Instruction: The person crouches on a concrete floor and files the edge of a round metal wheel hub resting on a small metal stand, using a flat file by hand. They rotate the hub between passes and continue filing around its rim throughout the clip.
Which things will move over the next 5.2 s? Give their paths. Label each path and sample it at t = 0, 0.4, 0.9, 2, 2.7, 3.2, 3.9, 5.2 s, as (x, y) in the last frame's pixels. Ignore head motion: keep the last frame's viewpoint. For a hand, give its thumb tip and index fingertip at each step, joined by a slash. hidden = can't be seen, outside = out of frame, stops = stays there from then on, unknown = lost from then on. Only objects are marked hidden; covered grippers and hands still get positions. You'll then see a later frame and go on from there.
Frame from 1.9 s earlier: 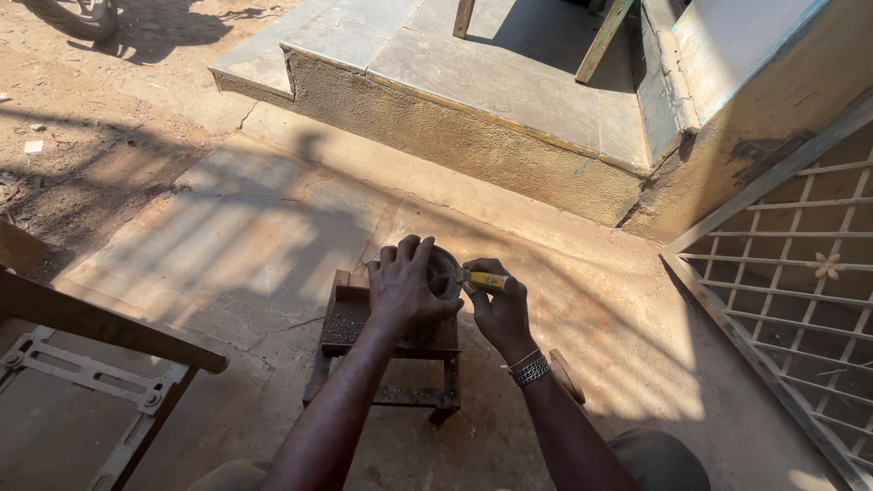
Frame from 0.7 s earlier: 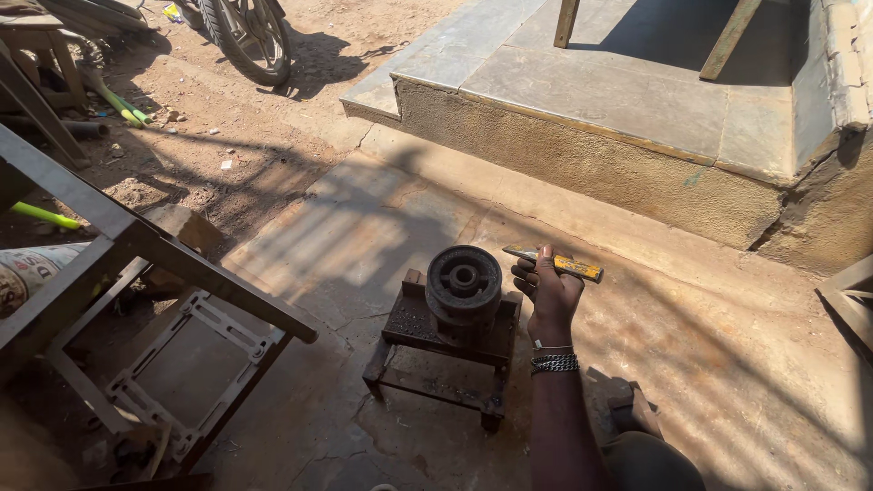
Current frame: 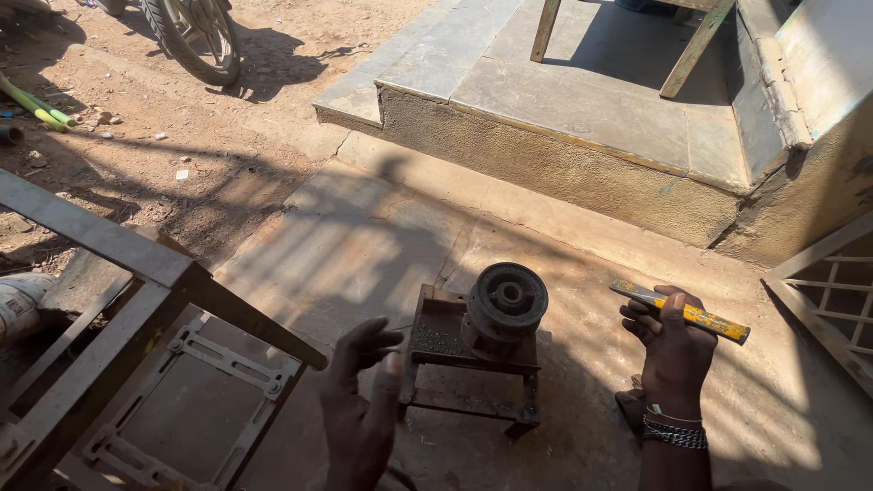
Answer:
yellow-handled flat chisel: (679, 312) (657, 336) (578, 367) (596, 377) (607, 372) (596, 297) (573, 291) (587, 286)
left hand: (391, 367)/(382, 335) (546, 341)/(529, 301) (541, 359)/(494, 285) (513, 341)/(510, 258) (521, 355)/(533, 286) (538, 346)/(504, 267) stops
right hand: (678, 296)/(660, 289) (661, 325)/(636, 314) (586, 360)/(562, 350) (607, 370)/(578, 361) (620, 364)/(593, 359) (577, 284)/(578, 284) (555, 281)/(559, 289) (561, 275)/(561, 284)

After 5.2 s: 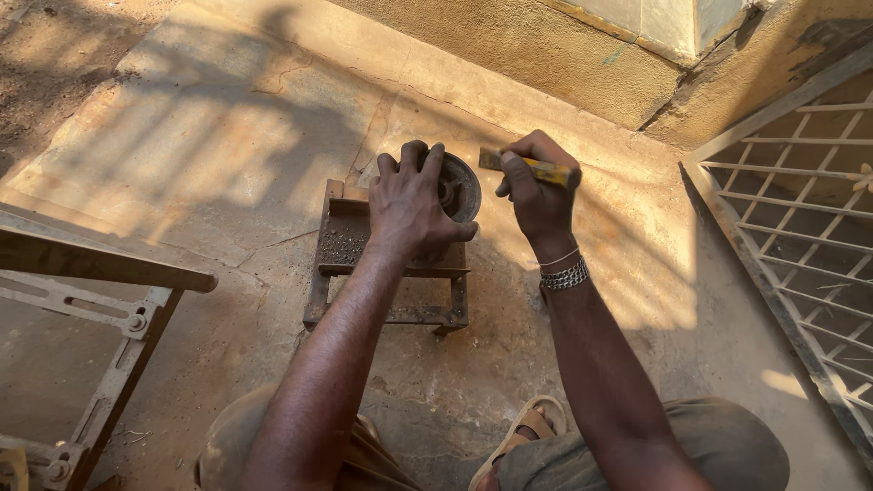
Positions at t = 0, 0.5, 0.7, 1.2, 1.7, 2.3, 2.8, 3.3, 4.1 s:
yellow-handled flat chisel: (529, 168) (534, 171) (516, 170) (530, 176) (534, 175) (511, 176) (508, 181) (512, 179) (518, 169)

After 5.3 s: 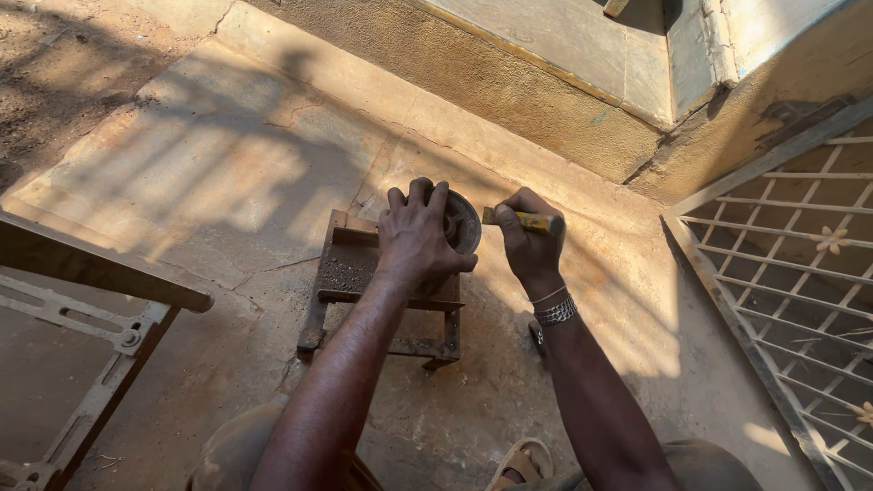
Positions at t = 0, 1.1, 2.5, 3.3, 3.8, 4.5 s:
yellow-handled flat chisel: (521, 220) (519, 234) (546, 224) (544, 235) (541, 230) (535, 223)
right hand: (500, 210)/(500, 217) (505, 213)/(502, 218) (517, 205)/(514, 217) (516, 210)/(514, 220) (512, 206)/(511, 216) (504, 207)/(504, 212)

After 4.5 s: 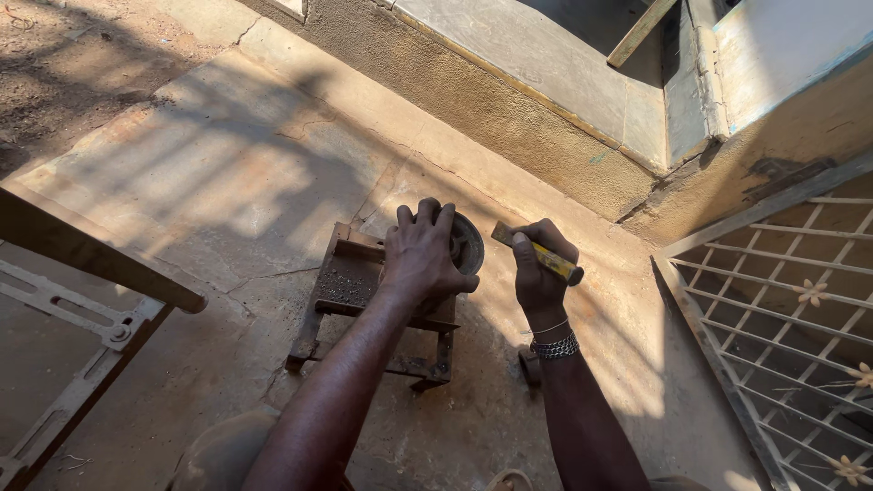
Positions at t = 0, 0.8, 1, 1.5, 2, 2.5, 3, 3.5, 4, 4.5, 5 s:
yellow-handled flat chisel: (537, 254) (525, 281) (533, 270) (539, 261) (530, 252) (530, 256) (532, 265) (525, 271) (525, 268) (534, 259) (527, 255)
right hand: (509, 236)/(508, 241) (495, 253)/(497, 250) (506, 251)/(506, 252) (512, 246)/(514, 248) (506, 237)/(509, 245) (508, 241)/(508, 247) (509, 252)/(508, 257) (502, 255)/(503, 261) (503, 252)/(504, 259) (509, 246)/(509, 251) (500, 245)/(503, 251)

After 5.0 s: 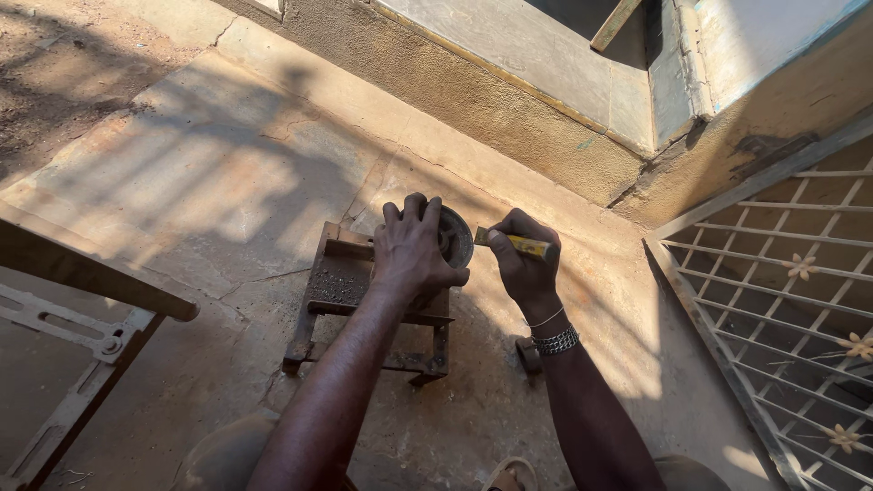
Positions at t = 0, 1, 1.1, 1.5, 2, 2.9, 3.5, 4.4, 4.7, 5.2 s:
yellow-handled flat chisel: (516, 244) (527, 239) (517, 246) (529, 241) (528, 245) (525, 289) (569, 311) (504, 239) (490, 228) (488, 228)
round metal wheel hub: (439, 240) (439, 239) (439, 239) (439, 239) (439, 239) (436, 237) (424, 232) (434, 237) stops
left hand: (460, 279)/(432, 201) (459, 280)/(433, 201) (459, 280)/(435, 199) (456, 280)/(432, 203) (457, 280)/(434, 203) (430, 300)/(453, 195) (452, 260)/(429, 175) (465, 279)/(421, 196) (465, 278)/(423, 201) (465, 275)/(422, 204)
right hand: (488, 236)/(492, 241) (494, 226)/(495, 234) (499, 224)/(500, 232) (498, 228)/(499, 238) (497, 228)/(498, 238) (512, 271)/(507, 270) (570, 290)/(556, 286) (497, 221)/(495, 226) (488, 212)/(487, 218) (487, 216)/(485, 218)

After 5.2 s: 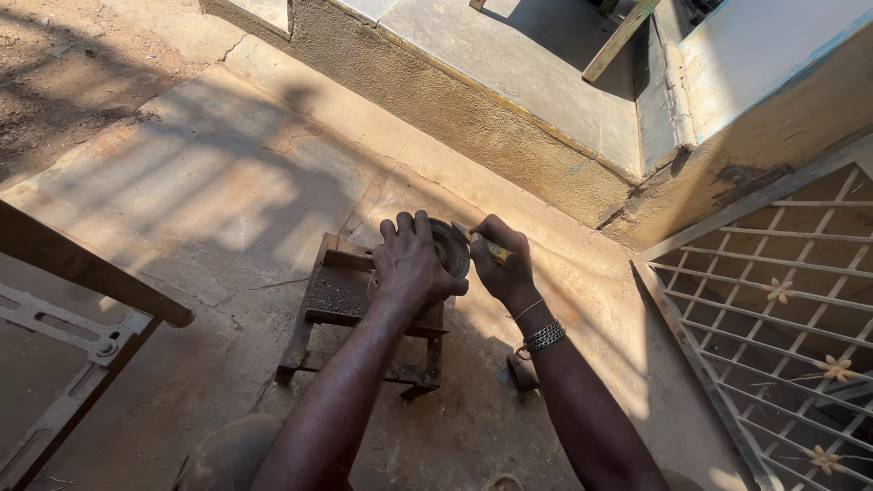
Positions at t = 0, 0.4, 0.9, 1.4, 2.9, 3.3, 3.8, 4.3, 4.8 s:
yellow-handled flat chisel: (484, 244) (500, 240) (511, 239) (500, 243) (507, 238) (488, 240) (490, 239) (487, 239) (491, 247)
right hand: (484, 233)/(482, 235) (487, 233)/(483, 229) (499, 231)/(491, 227) (487, 236)/(483, 231) (500, 225)/(494, 230) (489, 225)/(485, 235) (490, 223)/(486, 235) (485, 226)/(482, 236) (487, 236)/(484, 247)

